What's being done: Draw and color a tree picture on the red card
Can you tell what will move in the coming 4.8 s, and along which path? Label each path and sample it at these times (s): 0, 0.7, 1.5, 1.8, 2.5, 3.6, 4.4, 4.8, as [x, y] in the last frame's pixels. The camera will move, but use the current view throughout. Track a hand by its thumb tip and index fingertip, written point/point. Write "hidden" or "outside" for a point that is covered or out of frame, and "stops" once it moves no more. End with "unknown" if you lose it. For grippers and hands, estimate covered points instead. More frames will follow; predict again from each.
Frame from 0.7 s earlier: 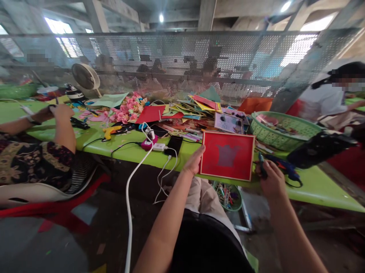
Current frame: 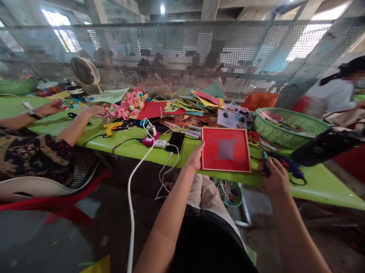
red card with wooden stick frame: [226, 149] [224, 153] [227, 159] stops
dark teal marker: [265, 162] hidden hidden [252, 130] [244, 127] [251, 123] [275, 118] [289, 113]
left hand: [206, 136]/[215, 140] [212, 143]/[206, 138] [210, 158]/[209, 147] [201, 158]/[204, 149] [198, 158]/[204, 150] [198, 135]/[199, 138] [201, 133]/[204, 132] [203, 130]/[206, 129]

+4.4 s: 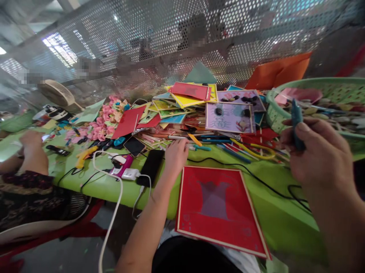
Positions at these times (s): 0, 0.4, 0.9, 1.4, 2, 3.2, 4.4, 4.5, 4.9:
dark teal marker: [297, 124] [332, 112] [294, 124] [237, 148] [233, 155] [226, 160] [232, 155] stops
left hand: [184, 148]/[188, 145] [186, 144]/[190, 141] [183, 148]/[187, 143] [194, 147]/[196, 146] [203, 152]/[206, 149] [214, 158]/[217, 155] [161, 135]/[162, 131] [162, 135]/[164, 132] [185, 173]/[187, 169]
right hand: [286, 125]/[291, 127] [324, 115]/[331, 117] [285, 126]/[288, 124] [234, 150]/[232, 146] [226, 156]/[221, 153] [225, 157]/[225, 165] [229, 159]/[225, 148] stops

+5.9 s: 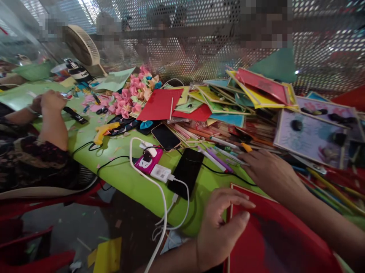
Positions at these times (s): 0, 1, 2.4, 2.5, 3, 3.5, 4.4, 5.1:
dark teal marker: [310, 195] [298, 188] stops
white marker with dark tip: [233, 157] [268, 213] [286, 236] [284, 235] [308, 272] outside [287, 225] [280, 229]
left hand: [249, 214]/[256, 209] [253, 210]/[244, 186] [270, 220]/[254, 234] [267, 216]/[252, 233] outside/[274, 262] [289, 263]/[257, 255] outside/[239, 260] outside/[240, 259]
right hand: [243, 161]/[238, 160] [289, 222]/[279, 212] [292, 239]/[286, 242] [292, 238]/[284, 239] [303, 271]/[298, 270] outside [286, 226]/[273, 218] [280, 231]/[267, 222]

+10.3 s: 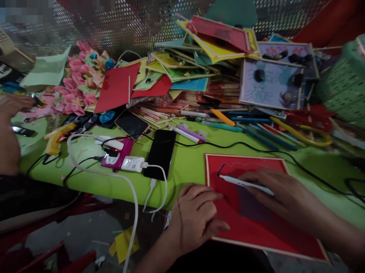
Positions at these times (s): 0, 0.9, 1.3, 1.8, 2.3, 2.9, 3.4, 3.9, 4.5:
white marker with dark tip: [246, 184] [247, 183] [246, 184] [250, 176] [250, 177] [253, 175] [249, 175] [249, 175] [245, 179]
right hand: [248, 186]/[237, 181] [247, 184]/[237, 180] [247, 186]/[237, 181] [251, 179]/[243, 172] [250, 178]/[241, 173] [253, 177]/[243, 172] [250, 178]/[242, 172] [250, 179]/[240, 172] [246, 183]/[236, 177]

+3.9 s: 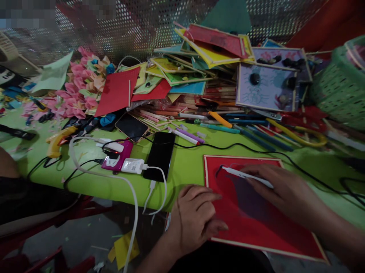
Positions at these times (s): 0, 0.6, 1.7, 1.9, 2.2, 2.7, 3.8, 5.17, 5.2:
white marker with dark tip: [247, 176] [244, 180] [252, 177] [252, 177] [251, 175] [256, 176] [251, 178] stops
right hand: [248, 179]/[238, 173] [244, 183]/[235, 178] [252, 178]/[245, 174] [251, 178]/[244, 174] [251, 178]/[242, 173] [254, 176]/[247, 174] [251, 178]/[242, 175] stops

